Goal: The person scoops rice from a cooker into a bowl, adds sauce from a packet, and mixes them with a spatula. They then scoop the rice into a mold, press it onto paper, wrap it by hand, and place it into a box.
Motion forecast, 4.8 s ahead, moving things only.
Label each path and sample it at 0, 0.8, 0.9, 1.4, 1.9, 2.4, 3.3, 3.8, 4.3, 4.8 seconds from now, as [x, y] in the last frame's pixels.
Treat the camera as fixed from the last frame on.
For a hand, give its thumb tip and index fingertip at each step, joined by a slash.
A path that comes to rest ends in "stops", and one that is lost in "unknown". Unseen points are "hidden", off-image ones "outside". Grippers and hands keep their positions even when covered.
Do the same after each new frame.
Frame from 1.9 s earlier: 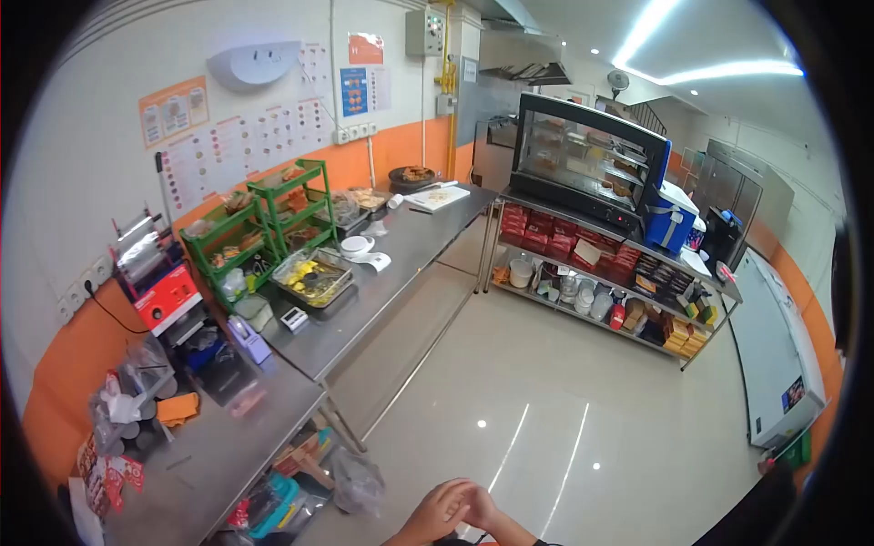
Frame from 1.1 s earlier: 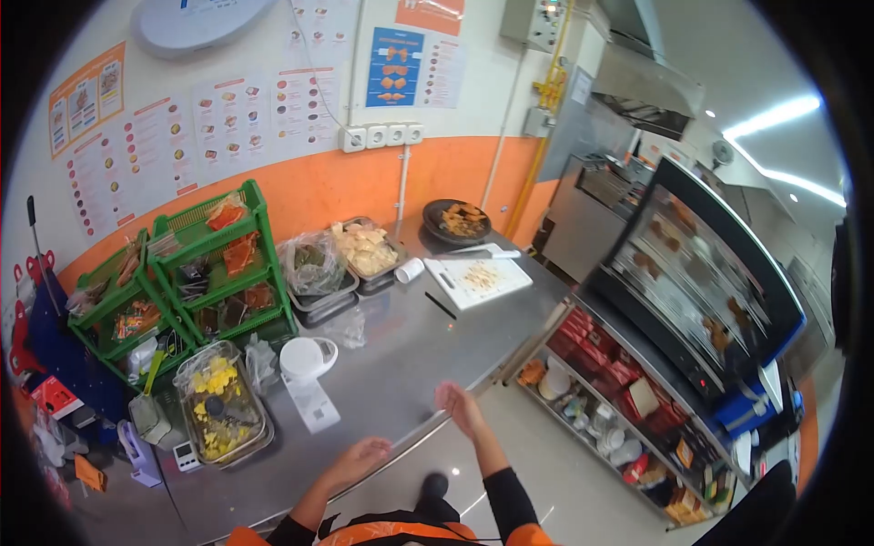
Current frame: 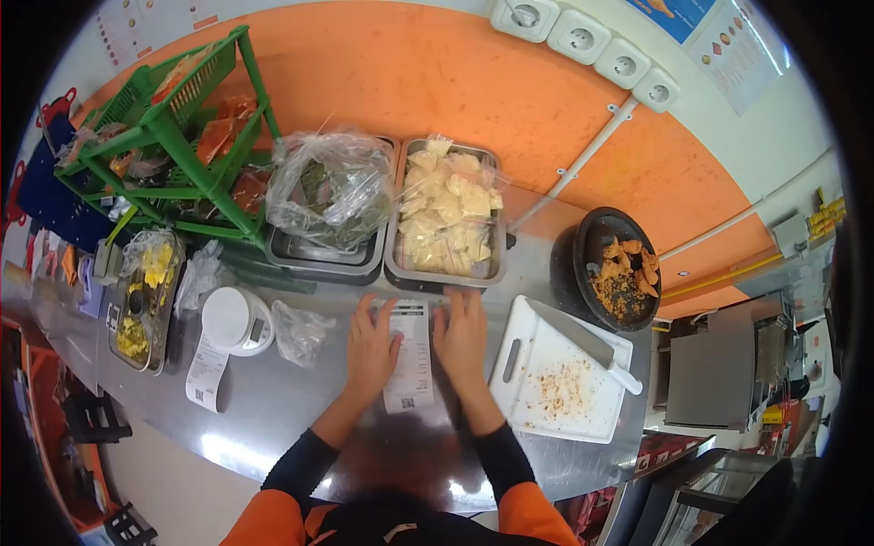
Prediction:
white paper receipt: [411, 355] [411, 342] [412, 345] [412, 349] [408, 352] [406, 358] [410, 424] outside hidden hidden
left hand: [393, 333]/[383, 293] [403, 369]/[406, 307] [404, 367]/[406, 309] [404, 365]/[403, 314] [388, 390]/[396, 363] [388, 387]/[393, 365] [396, 407]/[395, 375] outside outside outside
right hand: [443, 313]/[450, 295] [447, 288]/[440, 279] [444, 293]/[438, 284] [442, 308]/[436, 291] [432, 381]/[432, 362] [416, 390]/[417, 371] outside outside outside outside

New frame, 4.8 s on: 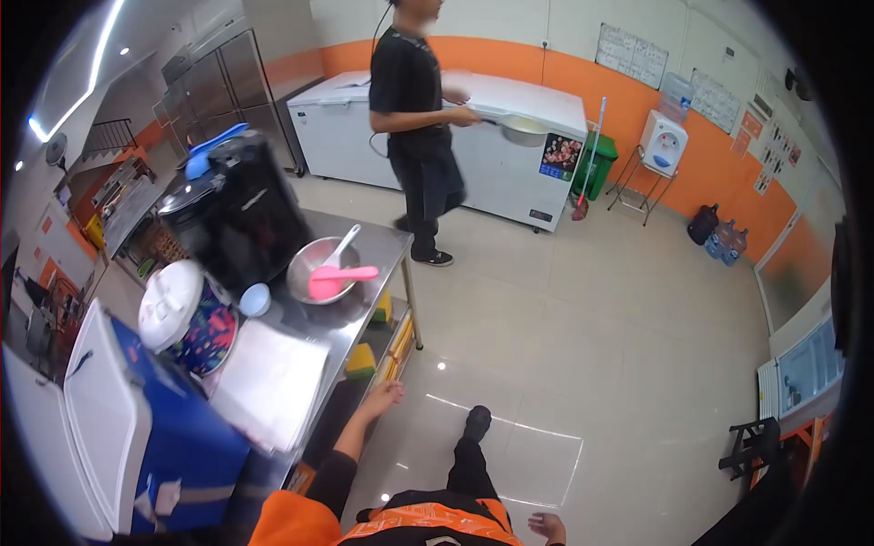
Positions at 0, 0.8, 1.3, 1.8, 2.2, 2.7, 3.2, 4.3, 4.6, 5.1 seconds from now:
steel mixing bowl: hidden hidden [319, 289] [322, 260] [351, 178] [346, 241] [320, 254] stops
blue plastic rice mold scoop: hidden hidden [330, 295] [335, 263] [361, 179] [361, 243] [335, 254] stops
white rice spatula: hidden hidden [315, 280] [326, 253] [351, 172] [346, 230] [321, 239] stops
steel bowl with pink scoop and white spatula: [325, 270] [325, 270] [325, 270] [325, 270] [325, 270] [354, 259] [397, 138] hidden hidden hidden
blue plastic rice scoop: [208, 154] [208, 154] [208, 154] [208, 154] [208, 154] [208, 154] [208, 154] [208, 154] [210, 156] [192, 196]
black rice cooker lid: [212, 171] [212, 171] [212, 171] [212, 171] [212, 171] [212, 171] [212, 171] [212, 171] [212, 171] [222, 152]
left hand: [399, 392]/[403, 388] [431, 201]/[425, 199] [410, 250]/[402, 261] [465, 293]/[457, 305] [362, 246]/[368, 275] [386, 260]/[375, 273] [401, 139]/[389, 142] [363, 151]/[353, 162] [225, 148]/[216, 162] [244, 181]/[234, 204]
right hand: [534, 515]/[529, 516] [448, 236]/[446, 245] [327, 265]/[331, 274] [337, 245]/[338, 249] [363, 163]/[365, 170] [361, 203]/[363, 219] [418, 127]/[410, 134] [369, 89]/[364, 92] [237, 122]/[223, 122] [231, 140]/[215, 158]

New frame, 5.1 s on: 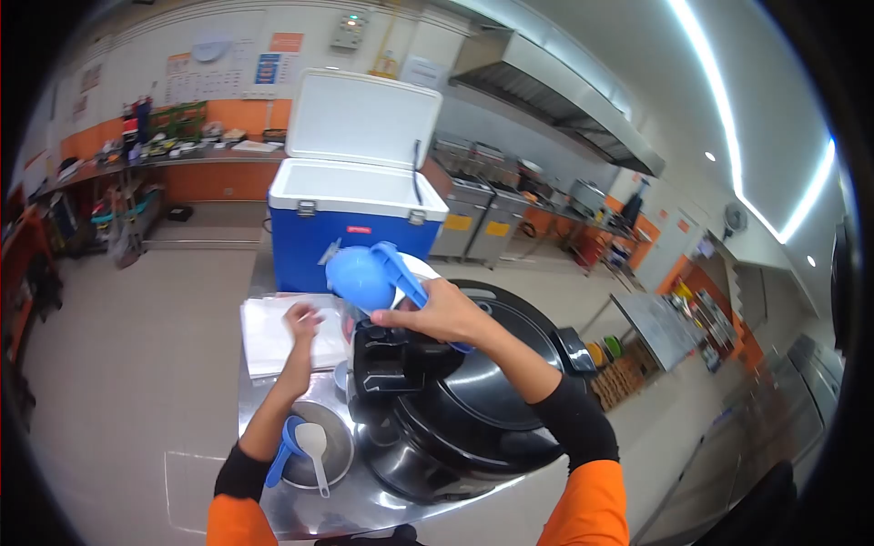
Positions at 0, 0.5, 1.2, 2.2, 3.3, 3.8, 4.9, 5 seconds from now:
blue plastic rice scoop: [374, 277] [493, 149] hidden [484, 398] [476, 435] [459, 380] [313, 437] [316, 431]
black rice cooker lid: [478, 362] [522, 334] [651, 301] stops
left hand: [309, 325]/[307, 310] [198, 514]/[191, 507] [303, 466]/[283, 456] [371, 418]/[345, 361] [299, 416]/[291, 392] [278, 465]/[248, 457] [257, 452]/[250, 427] [257, 452]/[248, 427]
right hand: [383, 324]/[411, 318] [527, 201]/[518, 211] [687, 259]/[671, 248] [500, 395]/[509, 389] [492, 425]/[495, 424] [463, 410]/[455, 420] [321, 462]/[334, 443] [323, 459]/[336, 440]

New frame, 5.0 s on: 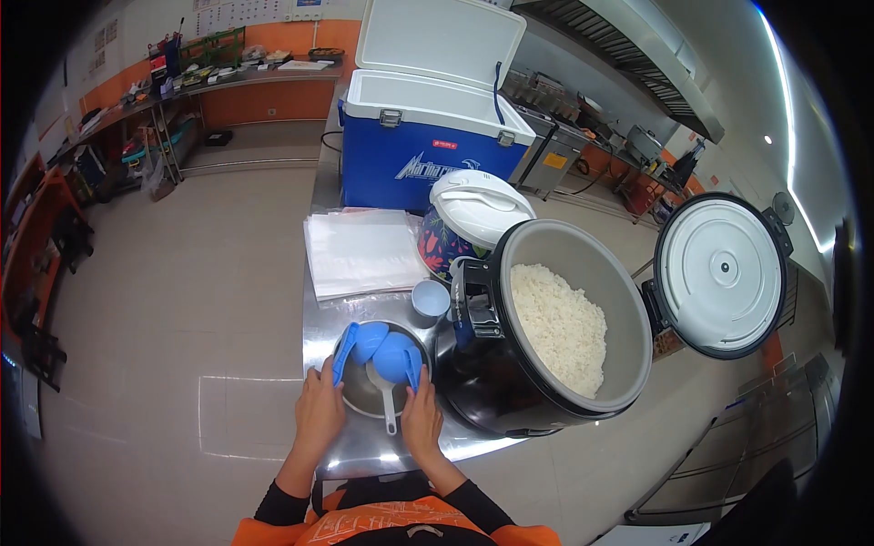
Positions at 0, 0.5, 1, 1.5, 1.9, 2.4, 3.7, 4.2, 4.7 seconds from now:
steel mixing bowl: [382, 369] [380, 360] [379, 361] [379, 361] [379, 361] [379, 361] [201, 236] [173, 140] [193, 96]
blue plastic rice mold scoop: [359, 345] [359, 345] [359, 345] [359, 345] [359, 345] [359, 345] [182, 233] [164, 139] [188, 95]
white rice spatula: [386, 399] [386, 399] [386, 399] [386, 399] [386, 399] [386, 399] [202, 249] [180, 148] [201, 102]
blue plastic rice scoop: [397, 359] [517, 394] [802, 310] [793, 268] [774, 184] [520, 324] [578, 252] hidden hidden
black rice cooker lid: [721, 273] [721, 273] [721, 273] [723, 264] [710, 252] [576, 321] [594, 273] hidden hidden
left hand: [339, 388]/[329, 360] [343, 406]/[323, 375] [324, 421]/[270, 420] [317, 479]/[283, 483] [274, 466]/[238, 459] [264, 395]/[271, 388] [176, 241]/[186, 247] [158, 149]/[163, 155] [182, 101]/[185, 108]
right hand: [409, 391]/[425, 370] [541, 448]/[542, 416] [792, 314]/[788, 318] [760, 266]/[761, 261] [726, 202]/[727, 186] [576, 298]/[529, 259] [639, 249]/[672, 259] [293, 88]/[301, 86] [241, 75]/[241, 80]

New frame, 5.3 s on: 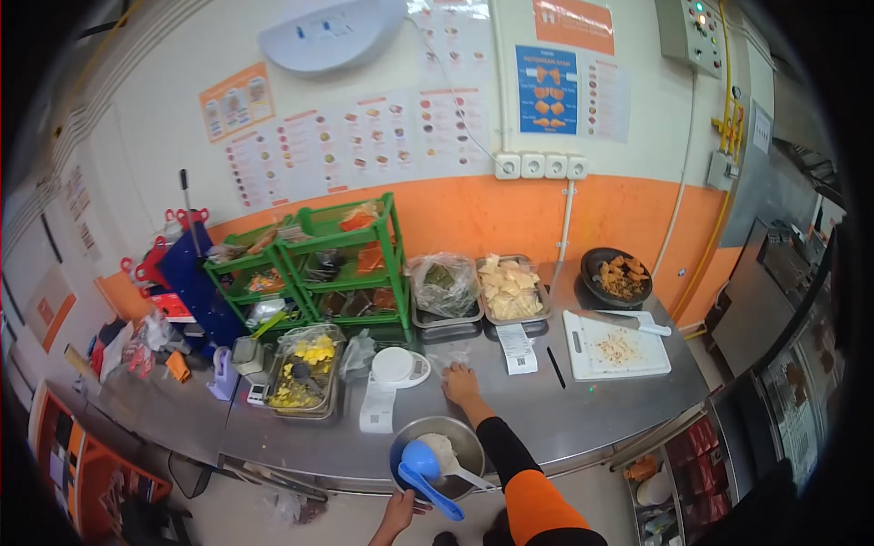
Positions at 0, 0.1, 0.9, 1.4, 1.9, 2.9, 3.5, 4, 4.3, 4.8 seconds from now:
steel mixing bowl: [437, 459] [445, 443] [472, 391] stops
blue plastic rice mold scoop: [423, 472] [430, 459] [457, 399] stops
white rice spatula: [459, 470] [468, 457] [491, 403] stops
left hand: [411, 491]/[421, 492] [422, 475]/[431, 478] [514, 401]/[525, 400] [563, 400]/[575, 397] [574, 413]/[584, 411] [586, 415]/[579, 402] [581, 419]/[585, 412] [390, 403]/[374, 382] [290, 414]/[292, 403] [311, 432]/[314, 426]
right hand: [444, 383]/[448, 371] [455, 377]/[459, 368] [559, 400]/[548, 400] [592, 380]/[579, 378] [635, 361]/[595, 360] [635, 347]/[587, 326] [576, 346]/[556, 342] [361, 296]/[357, 281] [325, 207]/[326, 200] [354, 206]/[365, 208]

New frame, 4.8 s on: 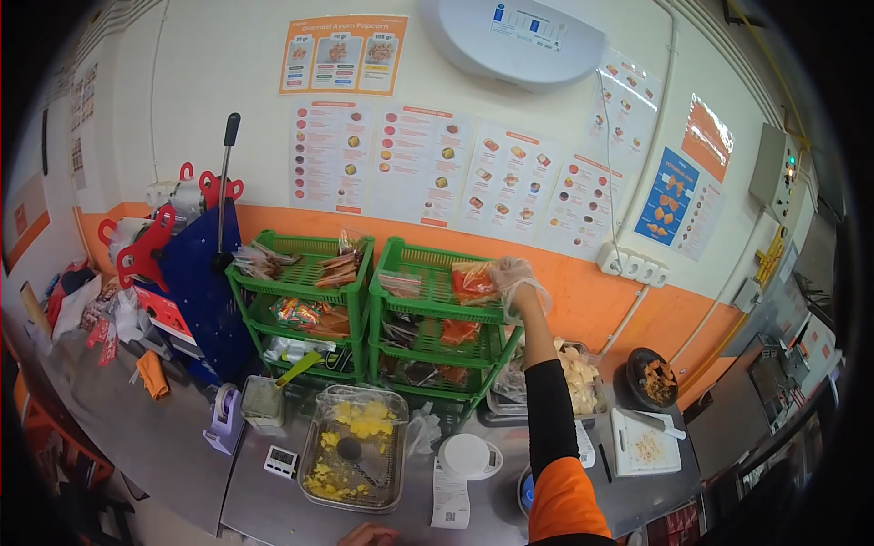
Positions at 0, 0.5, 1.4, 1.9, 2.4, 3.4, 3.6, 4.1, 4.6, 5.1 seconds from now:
orange-red sauce packet: [475, 280] [501, 364] outside outside outside [674, 471] [652, 463] [639, 469] [642, 467] [646, 465]
white-handled kitchen knife: [654, 423] [654, 423] [654, 423] [654, 423] [654, 423] [652, 421] [647, 424] [646, 448] [640, 462] [647, 458]
left hand: [380, 535]/[384, 529] [442, 432]/[439, 399] outside outside outside [674, 466]/[671, 467] [651, 458]/[647, 460] [639, 462]/[635, 461] [638, 462]/[635, 462] [642, 458]/[641, 458]
right hand: [488, 272]/[498, 277] [525, 333]/[520, 338] outside/[599, 545] outside outside [673, 435]/[672, 426] [670, 433]/[670, 427] [673, 461]/[665, 465] [667, 476]/[663, 477] [672, 473]/[668, 476]

